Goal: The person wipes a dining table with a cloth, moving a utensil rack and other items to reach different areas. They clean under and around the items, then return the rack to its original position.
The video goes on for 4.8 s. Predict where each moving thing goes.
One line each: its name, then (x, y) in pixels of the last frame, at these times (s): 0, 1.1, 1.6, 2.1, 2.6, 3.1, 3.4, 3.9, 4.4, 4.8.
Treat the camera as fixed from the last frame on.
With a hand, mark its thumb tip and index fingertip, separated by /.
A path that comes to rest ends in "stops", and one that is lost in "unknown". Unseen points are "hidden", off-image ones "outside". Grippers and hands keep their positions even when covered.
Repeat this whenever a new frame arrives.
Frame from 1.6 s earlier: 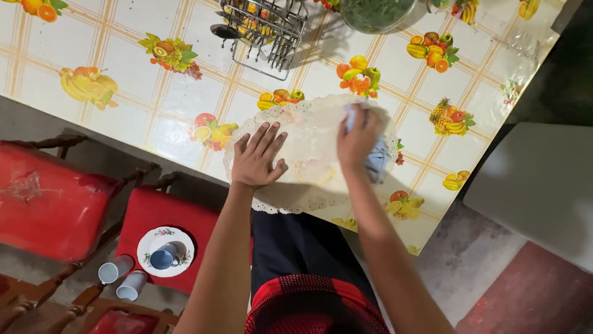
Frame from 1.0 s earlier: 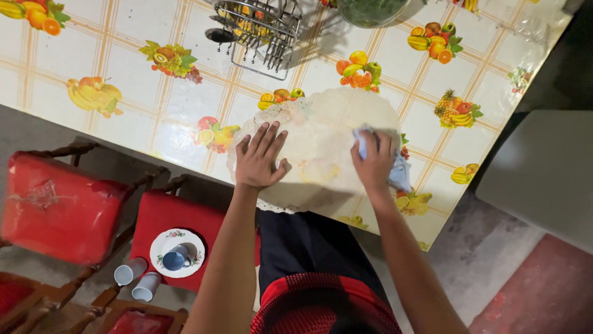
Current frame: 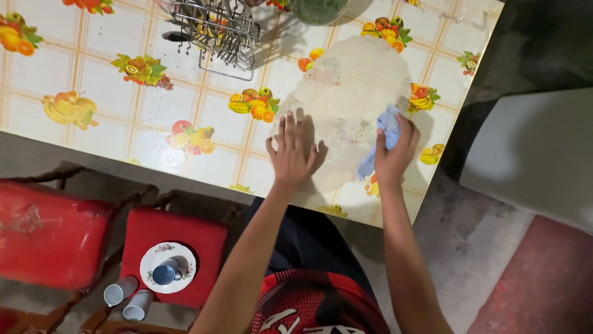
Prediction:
light blue cloth: (385, 135) (317, 148) (326, 133) (304, 157) (308, 177) (336, 121) (306, 147) (335, 93) (347, 86) (292, 148)
left hand: (314, 146)/(298, 119) (297, 175)/(274, 140) (297, 174)/(274, 139) (296, 176)/(273, 138) (297, 184)/(273, 137) stops
right hand: (382, 131)/(401, 116) (297, 153)/(296, 135) (318, 112)/(319, 94) (294, 134)/(288, 121) (299, 179)/(295, 167) (342, 88)/(349, 73) (306, 143)/(309, 123) (331, 89)/(336, 67) (353, 74)/(358, 55) (289, 149)/(285, 128)

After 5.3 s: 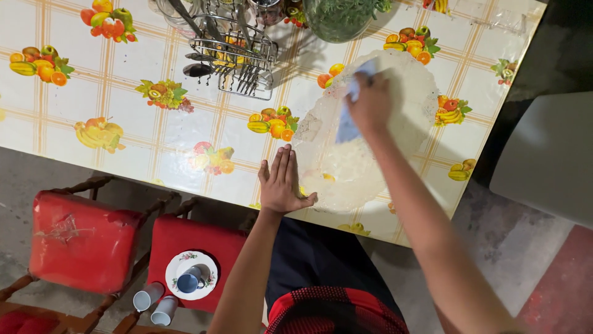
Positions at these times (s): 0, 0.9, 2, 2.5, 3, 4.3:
light blue cloth: (353, 104) (310, 167) (311, 156) (379, 109) (412, 95) (315, 138)
right hand: (349, 96)/(357, 75) (305, 171)/(302, 153) (306, 147)/(306, 131) (379, 105)/(382, 86) (387, 112)/(405, 91) (309, 164)/(309, 141)

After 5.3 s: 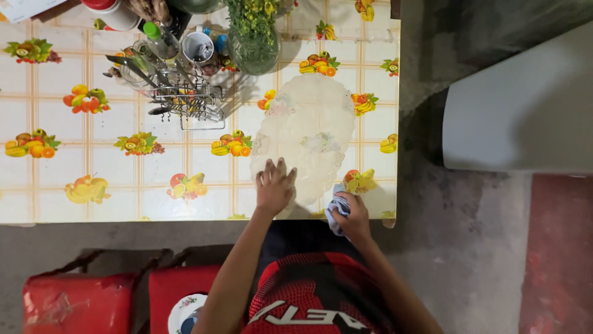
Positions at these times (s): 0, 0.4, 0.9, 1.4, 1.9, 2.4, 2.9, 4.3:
light blue cloth: (337, 209) (347, 187) (347, 145) (306, 138) (312, 132) (319, 135) (352, 132) (262, 176)
oval cream lace placemat: (303, 144) (315, 168) (307, 164) (310, 164) (310, 161) (312, 159) (315, 152) (289, 164)
left hand: (290, 191)/(294, 170) (282, 203)/(290, 187) (316, 187)/(329, 172) (317, 191)/(327, 175) (319, 191)/(329, 173) (318, 188)/(333, 170) (311, 173)/(319, 152) (251, 206)/(240, 180)
right hand: (335, 207)/(339, 194) (342, 188)/(348, 174) (340, 147)/(350, 136) (302, 148)/(304, 131) (306, 141)/(311, 124) (316, 138)/(322, 123) (347, 130)/(358, 120) (260, 184)/(256, 170)

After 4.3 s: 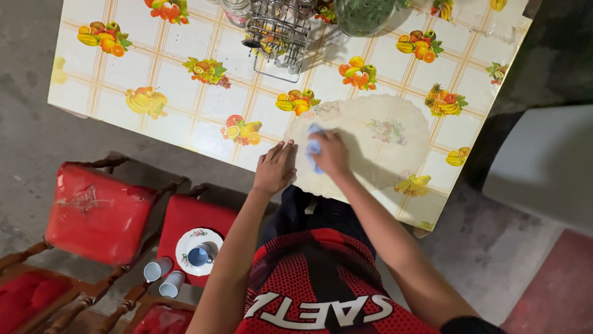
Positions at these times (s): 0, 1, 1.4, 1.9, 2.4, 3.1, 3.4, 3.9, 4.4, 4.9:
light blue cloth: (315, 147) (347, 161) (368, 133) (361, 163) (344, 145) (340, 145) (344, 140) (388, 179) (380, 108) (407, 93)
oval cream lace placemat: (358, 148) (358, 148) (358, 148) (394, 146) (400, 135) (400, 119) (402, 119) (383, 136) (386, 132) (388, 134)
left hand: (294, 173)/(292, 144) (294, 172)/(289, 144) (294, 171)/(293, 147) (323, 170)/(328, 150) (325, 164)/(329, 148) (326, 169)/(330, 141) (326, 174)/(331, 144) (305, 183)/(314, 168) (344, 183)/(362, 162) (349, 188)/(364, 166)
right hand: (310, 154)/(311, 139) (343, 169)/(345, 156) (355, 146)/(365, 128) (353, 178)/(359, 158) (340, 152)/(345, 136) (338, 146)/(342, 136) (340, 146)/(349, 130) (382, 179)/(403, 167) (372, 121)/(387, 98) (406, 93)/(423, 81)

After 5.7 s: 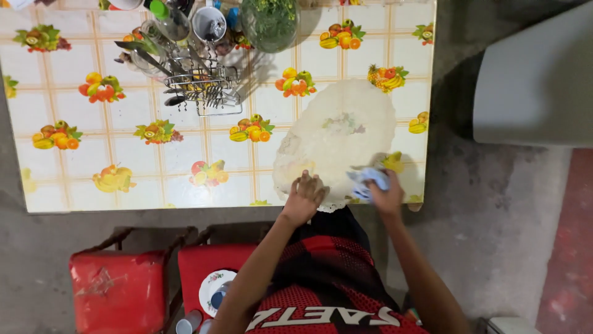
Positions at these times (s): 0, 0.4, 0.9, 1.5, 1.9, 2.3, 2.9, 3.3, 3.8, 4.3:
light blue cloth: (369, 182) (445, 225) (421, 239) (345, 177) (296, 157) (355, 119) (349, 94) (296, 123) (287, 140) (339, 97)
oval cream lace placemat: (335, 145) (360, 160) (305, 157) (315, 146) (317, 138) stops
left hand: (314, 199)/(323, 185) (343, 209)/(352, 196) (252, 177)/(232, 167) (300, 177)/(293, 151) (285, 181)/(268, 155) stops
right hand: (371, 180)/(380, 170) (449, 223)/(455, 220) (426, 234)/(435, 229) (342, 183)/(350, 166) (296, 168)/(292, 159) (341, 130)/(346, 120) (341, 102)/(345, 92) (297, 132)/(291, 118) (288, 143)/(283, 136) (337, 90)/(338, 81)

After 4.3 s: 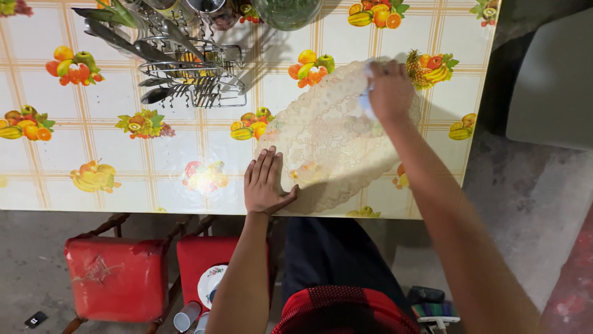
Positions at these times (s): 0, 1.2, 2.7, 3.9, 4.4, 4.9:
light blue cloth: (370, 88) (349, 96) (296, 131) (317, 116) (307, 123) (350, 165)
right hand: (369, 79)/(371, 68) (337, 111)/(346, 91) (289, 144)/(292, 123) (306, 142)/(303, 125) (294, 148)/(299, 126) (339, 170)/(346, 158)

